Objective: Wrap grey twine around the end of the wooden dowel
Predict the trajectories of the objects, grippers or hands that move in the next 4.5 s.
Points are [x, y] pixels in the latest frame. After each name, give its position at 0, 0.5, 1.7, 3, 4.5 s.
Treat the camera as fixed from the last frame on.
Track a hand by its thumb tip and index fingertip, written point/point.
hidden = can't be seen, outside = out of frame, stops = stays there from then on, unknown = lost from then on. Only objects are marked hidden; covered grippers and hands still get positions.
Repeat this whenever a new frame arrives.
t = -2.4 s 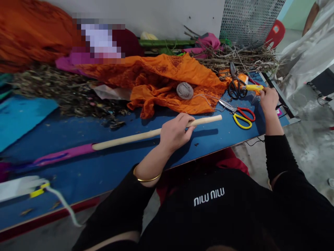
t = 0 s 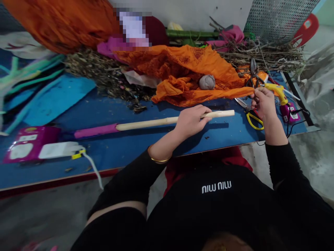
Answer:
wooden dowel with pink-wrapped end: [155, 123] [158, 120] [158, 122] [159, 122] [162, 115]
left hand: [209, 118]/[210, 114] [214, 113]/[215, 111] [220, 113]/[218, 114] [218, 115]/[217, 115] [217, 102]/[213, 109]
right hand: [253, 89]/[256, 91] [261, 85]/[262, 87] [230, 110]/[228, 110] [237, 109]/[238, 113] [226, 107]/[225, 108]

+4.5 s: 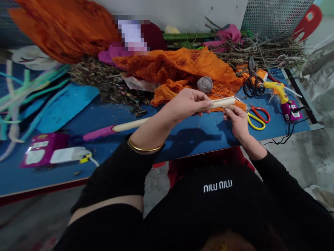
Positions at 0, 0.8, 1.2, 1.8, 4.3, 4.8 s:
wooden dowel with pink-wrapped end: [159, 119] [165, 123] [163, 121] [153, 122] [107, 50] outside
left hand: [214, 104]/[211, 110] [221, 117]/[217, 121] [219, 113]/[215, 116] [212, 111]/[210, 114] [176, 14]/[181, 30] [127, 85]/[127, 93]
right hand: [224, 108]/[224, 109] [207, 115]/[208, 111] [229, 122]/[232, 108] [236, 107]/[235, 100] unknown

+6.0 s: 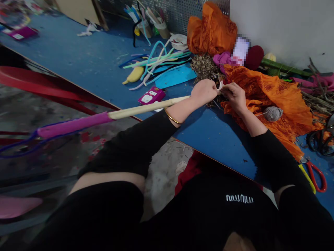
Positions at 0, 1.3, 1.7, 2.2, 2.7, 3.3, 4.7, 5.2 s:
wooden dowel with pink-wrapped end: [140, 109] [147, 114] [137, 115] [126, 123] [144, 111] [215, 110] [221, 114] [220, 113]
white cloth scrap: [221, 86] [224, 86] [228, 85] [223, 81] [229, 93] stops
left hand: [217, 91]/[216, 94] [216, 92]/[215, 97] [210, 91]/[209, 95] [204, 93]/[202, 98] [224, 90]/[223, 92] [289, 117]/[283, 118] [292, 122]/[286, 121] [290, 121]/[286, 121]
right hand: [223, 89]/[220, 91] [229, 85]/[226, 86] [232, 84]/[230, 83] [231, 83]/[229, 85] [253, 92]/[249, 87] [303, 122]/[328, 109] [310, 122]/outside [321, 122]/outside

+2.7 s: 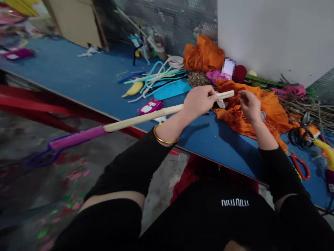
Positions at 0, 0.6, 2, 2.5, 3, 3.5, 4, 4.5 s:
wooden dowel with pink-wrapped end: [147, 117] [210, 113] [215, 117] [214, 117] [215, 117] [217, 114] [224, 116] [222, 116]
left hand: [216, 98]/[216, 100] [270, 116]/[266, 117] [273, 119]/[269, 119] [271, 119]/[268, 120] [271, 119]/[269, 120] [271, 119]/[268, 120] [273, 119]/[270, 121] [270, 116]/[268, 117]
right hand: [240, 98]/[237, 95] [280, 118]/[296, 107] [285, 118]/[303, 109] [293, 117]/[307, 108] [296, 117]/[306, 110] [295, 116]/[293, 109] [299, 114]/[291, 109] [328, 121]/[306, 129]

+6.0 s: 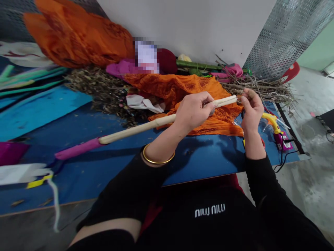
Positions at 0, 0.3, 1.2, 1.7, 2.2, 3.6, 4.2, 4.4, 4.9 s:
wooden dowel with pink-wrapped end: [149, 126] [148, 127] [148, 127] [152, 128] [153, 128] [158, 121] [156, 119] [150, 114] [148, 139]
left hand: [214, 105]/[213, 108] [214, 105]/[214, 108] [214, 105]/[213, 108] [217, 108]/[216, 111] [213, 106]/[217, 112] [220, 102]/[213, 97] [213, 94]/[214, 97] [208, 89]/[210, 93] [218, 120]/[217, 118]
right hand: [244, 94]/[243, 95] [236, 98]/[237, 101] [252, 93]/[252, 96] [232, 102]/[233, 94] [230, 101]/[232, 95] [254, 88]/[229, 95] [245, 93]/[241, 99] [251, 91]/[243, 98] [269, 90]/[239, 89]

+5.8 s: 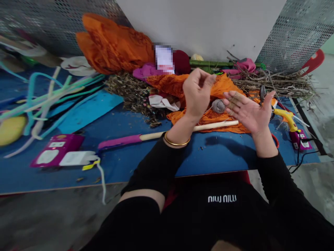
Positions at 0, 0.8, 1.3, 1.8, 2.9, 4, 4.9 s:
left hand: [216, 73]/[215, 84] [231, 95]/[226, 96] [232, 97]/[228, 100] [249, 111]/[242, 109] [239, 100]/[238, 107] [181, 63]/[193, 80] [232, 79]/[219, 103]
right hand: [266, 87]/[229, 93] [269, 89]/[227, 97] [266, 91]/[225, 100] [245, 97]/[225, 104] [235, 104]/[241, 85] [275, 88]/[243, 83] [261, 91]/[249, 85]

